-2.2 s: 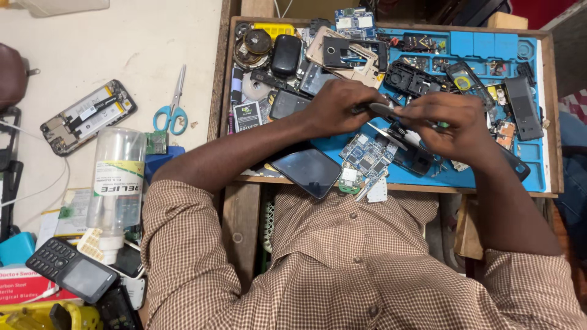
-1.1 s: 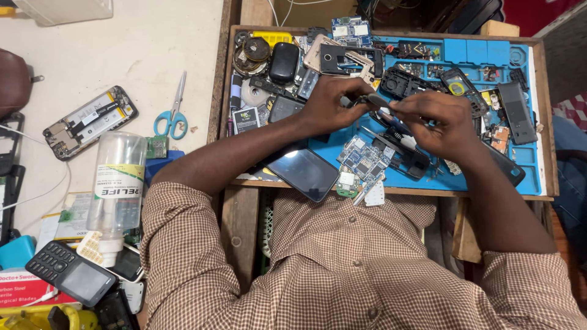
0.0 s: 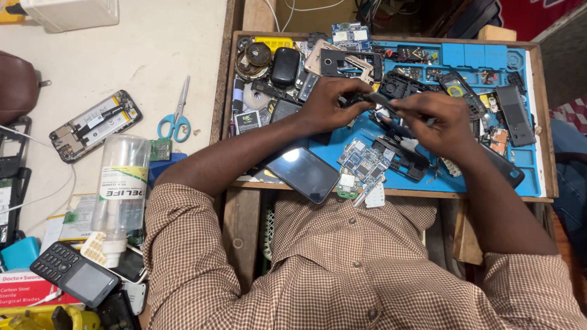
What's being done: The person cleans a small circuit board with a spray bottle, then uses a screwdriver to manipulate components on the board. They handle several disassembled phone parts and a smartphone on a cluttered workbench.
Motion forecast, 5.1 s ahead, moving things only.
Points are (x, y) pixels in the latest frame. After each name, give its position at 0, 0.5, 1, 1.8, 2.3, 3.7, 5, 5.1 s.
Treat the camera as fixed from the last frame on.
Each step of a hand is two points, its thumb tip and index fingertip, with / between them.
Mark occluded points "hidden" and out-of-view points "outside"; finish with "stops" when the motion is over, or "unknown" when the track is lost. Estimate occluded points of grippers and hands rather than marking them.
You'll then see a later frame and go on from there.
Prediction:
dark gray cleaning brush: (406, 111) (399, 111) (388, 114) (403, 122) (399, 117) (404, 107) (389, 118) (394, 120)
left hand: (368, 108)/(373, 96) (370, 104)/(370, 93) (368, 106)/(372, 95) (360, 80)/(374, 71) (360, 85)/(373, 75) (361, 89)/(372, 77) (364, 86)/(371, 82) (366, 86)/(369, 84)
right hand: (401, 116)/(394, 106) (396, 111)/(388, 101) (390, 114)/(383, 105) (399, 118)/(388, 107) (395, 114)/(383, 104) (401, 119)/(389, 108) (391, 124)/(377, 111) (394, 122)/(382, 111)

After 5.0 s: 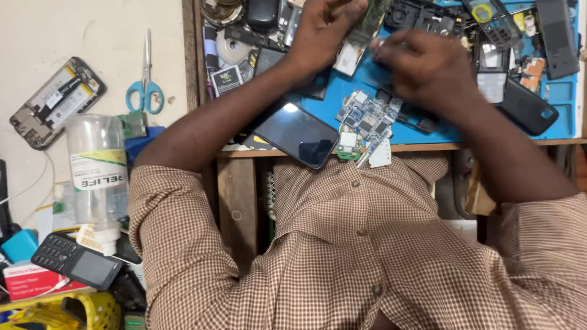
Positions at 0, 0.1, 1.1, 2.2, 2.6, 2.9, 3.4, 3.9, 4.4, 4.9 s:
small green circuit board with attached display: (366, 22) (373, 29) (372, 25) (368, 26) (370, 33) (370, 36) (368, 37) (371, 40) (369, 31) (361, 26)
left hand: (364, 15)/(372, 8) (366, 15)/(370, 12) (358, 41)/outside (354, 42)/outside (350, 56)/outside (349, 62)/outside (355, 38)/outside (363, 36)/outside (362, 31)/outside (343, 14)/outside
right hand: (398, 64)/(381, 48) (402, 61)/(387, 47) (403, 54)/(389, 40) (396, 54)/(386, 43) (402, 59)/(386, 47) (393, 63)/(380, 55) (394, 67)/(376, 54) (387, 71)/(371, 58) (388, 68)/(371, 54) (399, 61)/(386, 52)

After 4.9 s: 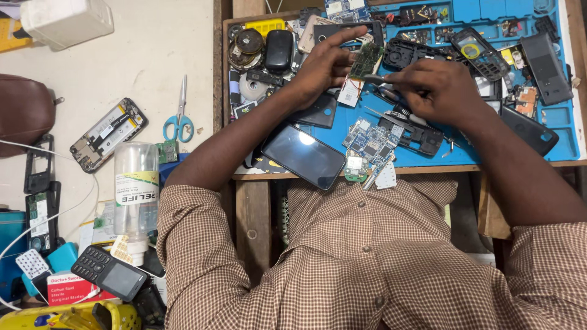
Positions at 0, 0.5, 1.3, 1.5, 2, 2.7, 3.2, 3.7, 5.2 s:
dark gray cleaning brush: (400, 85) (398, 86) (396, 90) (395, 91) (408, 67) (395, 70) (399, 71) (396, 71) (406, 65)
left hand: (350, 51)/(365, 26) (353, 52)/(369, 34) (362, 64)/(370, 60) (362, 65)/(368, 59) (360, 63)/(370, 56) (360, 66)/(371, 55) (359, 68)/(368, 51) stops
right hand: (403, 89)/(390, 81) (398, 91)/(388, 83) (395, 92)/(385, 84) (394, 93)/(383, 85) (404, 74)/(394, 68) (395, 81)/(385, 66) (397, 76)/(391, 67) (393, 75)/(390, 65) (400, 68)/(403, 62)

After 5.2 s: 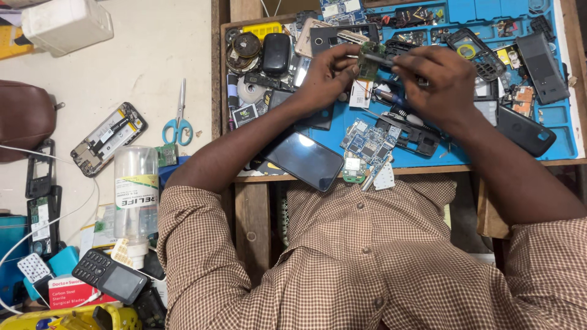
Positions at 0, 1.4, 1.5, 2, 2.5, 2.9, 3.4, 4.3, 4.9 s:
small green circuit board with attached display: (371, 62) (369, 68) (370, 70) (368, 69) (364, 60) (362, 55) (361, 60) stops
dark gray cleaning brush: (400, 68) (400, 71) (391, 77) (386, 77) (389, 84) (398, 74) (386, 85) (400, 62) (394, 72)
left hand: (355, 73)/(361, 54) (357, 75)/(363, 56) (357, 76)/(363, 55) (353, 74)/(360, 53) (350, 63)/(357, 53) (352, 57)/(357, 56) (353, 57)/(357, 62) (351, 58)/(354, 62) (350, 61)/(354, 65)
right hand: (394, 71)/(397, 65) (394, 72)/(396, 67) (390, 75)/(394, 69) (387, 79)/(388, 71) (384, 87)/(383, 79) (387, 83)/(387, 76) (384, 84)/(384, 76) (397, 73)/(394, 72) (398, 71)/(394, 68)

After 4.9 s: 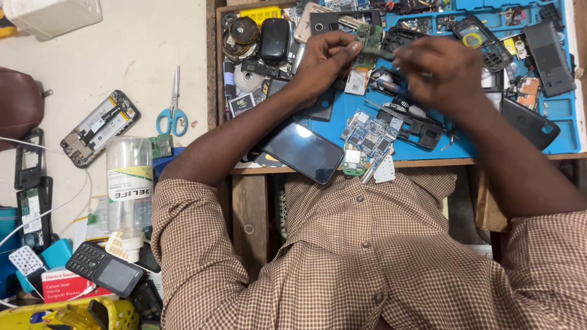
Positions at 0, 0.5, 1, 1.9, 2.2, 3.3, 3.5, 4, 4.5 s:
small green circuit board with attached display: (367, 46) (368, 53) (373, 46) (381, 51) (380, 53) (376, 49) (376, 47) stops
dark gray cleaning brush: (404, 59) (405, 59) (415, 47) (409, 62) (408, 61) (405, 58) (407, 55) (404, 58) (408, 51)
left hand: (357, 46)/(361, 51) (361, 50)/(367, 47) (363, 58)/(372, 34) (362, 70)/(369, 43) (361, 69)/(368, 45) (363, 67)/(366, 42) stops
right hand: (408, 58)/(403, 55) (411, 56)/(405, 55) (416, 57)/(412, 52) (415, 64)/(403, 62) (417, 63)/(403, 62) (400, 66)/(393, 60) (400, 70)/(393, 63) (395, 69)/(390, 58) (400, 68)/(393, 58)

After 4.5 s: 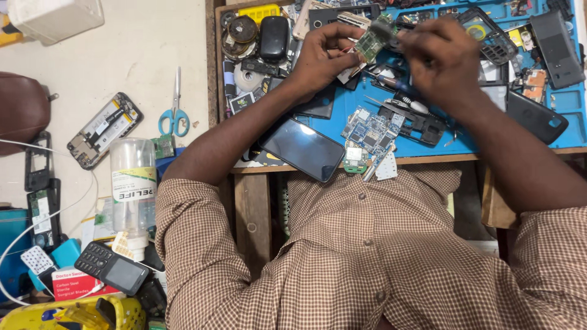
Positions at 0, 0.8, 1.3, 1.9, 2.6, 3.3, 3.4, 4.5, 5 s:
small green circuit board with attached display: (375, 39) (375, 45) (372, 43) (379, 47) (378, 48) (378, 48) (378, 53) (374, 62) (373, 59)
dark gray cleaning brush: (407, 46) (407, 50) (402, 54) (396, 62) (400, 65) (407, 57) (401, 63) (404, 75) (403, 75)
left hand: (361, 61)/(363, 37) (360, 61)/(362, 40) (361, 65)/(358, 45) (365, 70)/(365, 47) (371, 69)/(362, 53) (369, 67)/(365, 51) (371, 73)/(364, 59) (366, 78)/(358, 64) (364, 77)/(357, 62)
right hand: (400, 64)/(392, 54) (408, 52)/(408, 49) (400, 58)/(404, 53) (389, 65)/(393, 57) (390, 66)/(395, 57) (399, 58)/(404, 52) (394, 64)/(397, 56) (395, 78)/(395, 68) (392, 77)/(391, 68)

